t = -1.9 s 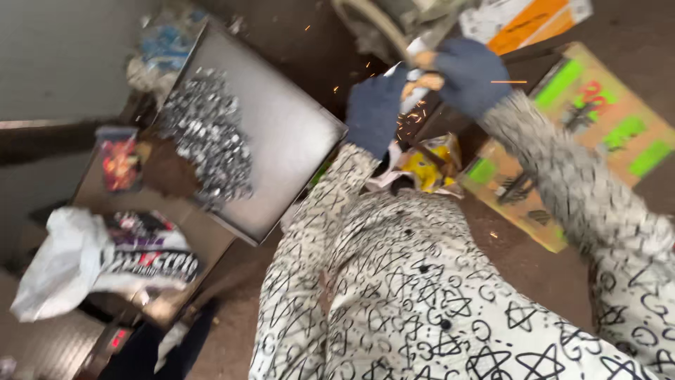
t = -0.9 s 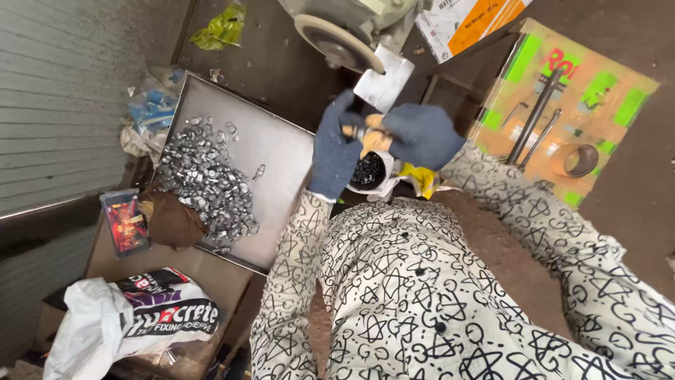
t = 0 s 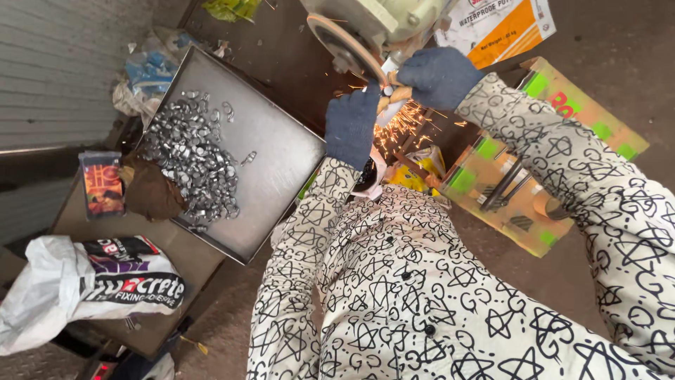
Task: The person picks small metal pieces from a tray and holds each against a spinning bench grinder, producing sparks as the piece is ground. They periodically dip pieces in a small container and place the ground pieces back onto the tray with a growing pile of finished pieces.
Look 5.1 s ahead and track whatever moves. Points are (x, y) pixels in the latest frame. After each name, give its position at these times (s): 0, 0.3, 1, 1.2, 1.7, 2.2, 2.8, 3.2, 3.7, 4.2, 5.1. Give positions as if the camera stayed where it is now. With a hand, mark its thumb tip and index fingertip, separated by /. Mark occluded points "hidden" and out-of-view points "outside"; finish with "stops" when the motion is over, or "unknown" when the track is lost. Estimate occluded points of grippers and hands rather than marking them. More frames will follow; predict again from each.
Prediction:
small metal piece: hidden hidden (372, 121) (391, 88) (387, 93) hidden hidden hidden hidden hidden hidden
small metal piece: hidden hidden hidden hidden hidden hidden (284, 131) (345, 149) (390, 88) (389, 91) hidden
left hand: (375, 102)/(373, 77) (383, 126)/(386, 107) (366, 128)/(363, 98) (379, 95)/(371, 80) (374, 107)/(376, 84) (305, 114)/(294, 92) (285, 132)/(280, 106) (337, 143)/(334, 126) (370, 95)/(364, 81) (377, 106)/(378, 88) (354, 142)/(355, 122)
right hand: (403, 93)/(393, 79) (415, 109)/(413, 98) (373, 137)/(374, 116) (388, 104)/(399, 84) (398, 99)/(395, 81) (393, 150)/(383, 149) (366, 154)/(369, 136) (361, 164)/(363, 139) (388, 103)/(401, 86) (407, 92)/(399, 77) (354, 163)/(357, 141)

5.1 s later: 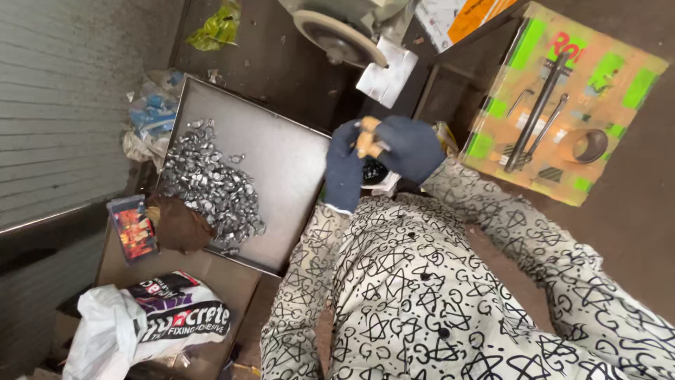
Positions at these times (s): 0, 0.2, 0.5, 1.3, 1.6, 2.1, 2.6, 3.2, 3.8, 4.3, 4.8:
small metal piece: hidden hidden hidden hidden hidden hidden hidden hidden (358, 148) (372, 110) (387, 70)
left hand: (363, 131)/(359, 112) (371, 94)/(363, 75) (368, 84)/(360, 73) (304, 136)/(289, 125) (309, 139)/(301, 125) (367, 85)/(363, 73) (377, 90)/(372, 66) (222, 110)/(203, 97) (353, 153)/(336, 121) (381, 107)/(363, 76) (372, 83)/(362, 77)
right hand: (369, 151)/(366, 128) (384, 96)/(393, 76) (390, 84)/(399, 66) (395, 152)/(382, 160) (363, 159)/(363, 148) (390, 84)/(400, 66) (408, 69)/(395, 56) (402, 160)/(393, 164) (371, 168)/(360, 138) (387, 118)/(396, 99) (391, 84)/(398, 66)

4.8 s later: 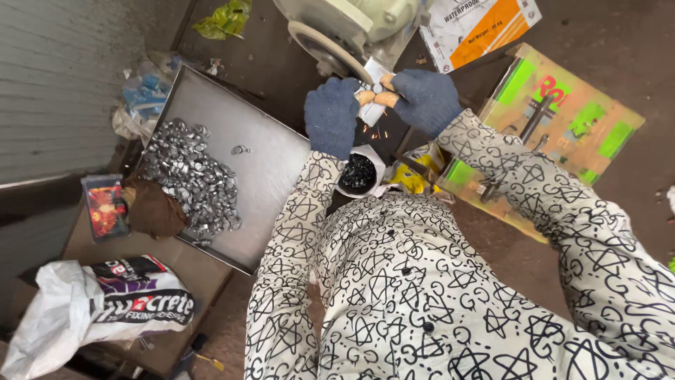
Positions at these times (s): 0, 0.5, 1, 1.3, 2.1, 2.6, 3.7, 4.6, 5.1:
small metal piece: (239, 150) (239, 150) (295, 153) (336, 156) (377, 90) hidden hidden hidden hidden
small metal piece: hidden hidden hidden hidden hidden hidden (365, 116) (387, 91) hidden
handful of small metal pieces: hidden hidden hidden hidden hidden (393, 172) hidden hidden (382, 198)
left hand: (362, 97)/(354, 90) (366, 109)/(365, 87) (266, 153)/(258, 135) (337, 149)/(330, 132) (361, 106)/(359, 83) (355, 139)/(342, 117) (357, 125)/(344, 92) (376, 119)/(373, 105) (259, 110)/(245, 86)
right hand: (379, 101)/(388, 85) (389, 94)/(377, 75) (369, 162)/(380, 151) (344, 171)/(346, 155) (387, 100)/(387, 84) (402, 136)/(388, 138) (369, 136)/(376, 120) (394, 101)/(389, 89) (384, 168)/(371, 173)

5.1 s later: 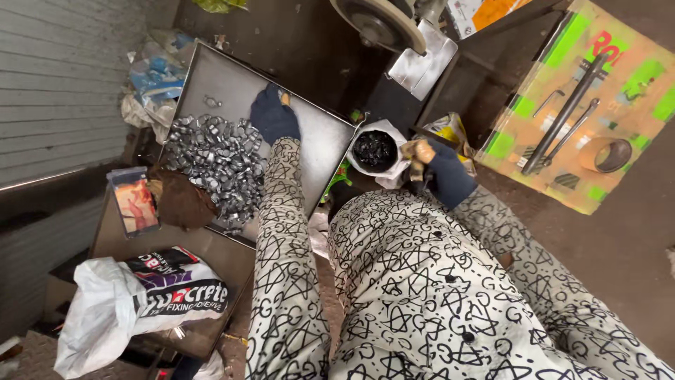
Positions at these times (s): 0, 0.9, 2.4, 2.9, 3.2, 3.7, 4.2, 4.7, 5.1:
left hand: (283, 89)/(268, 63) (388, 90)/(383, 63) (347, 136)/(336, 113) (392, 67)/(391, 55) (396, 76)/(392, 50) (411, 104)/(405, 94) (304, 126)/(305, 112) (404, 65)/(393, 51) (400, 78)/(396, 48)
right hand: (421, 145)/(406, 151) (412, 84)/(420, 61) (378, 155)/(381, 137) (421, 70)/(431, 55) (425, 72)/(426, 50) (449, 82)/(440, 75) (388, 164)/(387, 153) (420, 71)/(432, 52) (435, 63)/(424, 45)

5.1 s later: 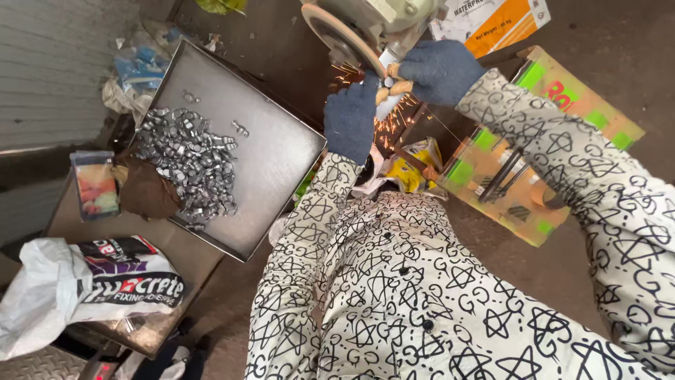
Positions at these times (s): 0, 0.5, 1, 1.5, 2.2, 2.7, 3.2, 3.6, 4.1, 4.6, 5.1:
handful of small metal pieces: hidden (410, 146) hidden hidden hidden (379, 185) hidden hidden hidden (379, 195) hidden
left hand: (371, 99)/(370, 70) (380, 137)/(380, 114) (315, 135)/(312, 127) (370, 96)/(367, 70) (372, 99)/(372, 75) (284, 126)/(274, 108) (359, 138)/(351, 117) (372, 83)/(365, 75) (374, 100)/(374, 75) (275, 142)/(266, 125) (355, 122)/(360, 96)
right hand: (403, 89)/(393, 71) (415, 112)/(403, 110) (356, 160)/(353, 161) (386, 98)/(397, 80) (403, 88)/(391, 68) (374, 167)/(370, 158) (353, 156)/(358, 133) (386, 94)/(399, 81) (406, 83)/(397, 68) (375, 162)/(365, 166) (369, 136)/(378, 120)

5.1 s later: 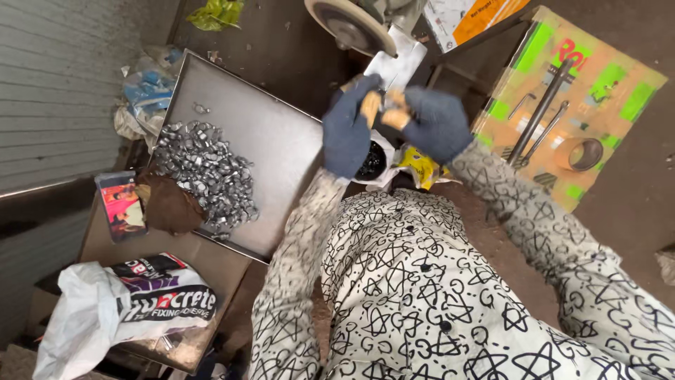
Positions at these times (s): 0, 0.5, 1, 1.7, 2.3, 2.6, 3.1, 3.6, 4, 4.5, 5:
small metal piece: (386, 103) (395, 61) (399, 60) hidden hidden hidden hidden hidden hidden hidden hidden
small metal piece: hidden hidden hidden hidden hidden hidden hidden hidden hidden (371, 125) (393, 64)
left hand: (367, 108)/(370, 80) (375, 73)/(370, 60) (395, 86)/(395, 62) (277, 155)/(270, 130) (377, 91)/(376, 61) (368, 89)/(364, 61) (375, 72)/(367, 64) (381, 84)/(380, 61) (313, 135)/(291, 119) (377, 133)/(363, 94) (372, 77)/(370, 62)
right hand: (384, 118)/(391, 101) (400, 72)/(410, 59) (414, 62)/(413, 44) (369, 169)/(366, 164) (392, 80)/(397, 69) (389, 86)/(396, 70) (396, 77)/(406, 60) (403, 71)/(397, 50) (394, 132)/(392, 136) (384, 136)/(375, 107) (394, 78)/(405, 60)

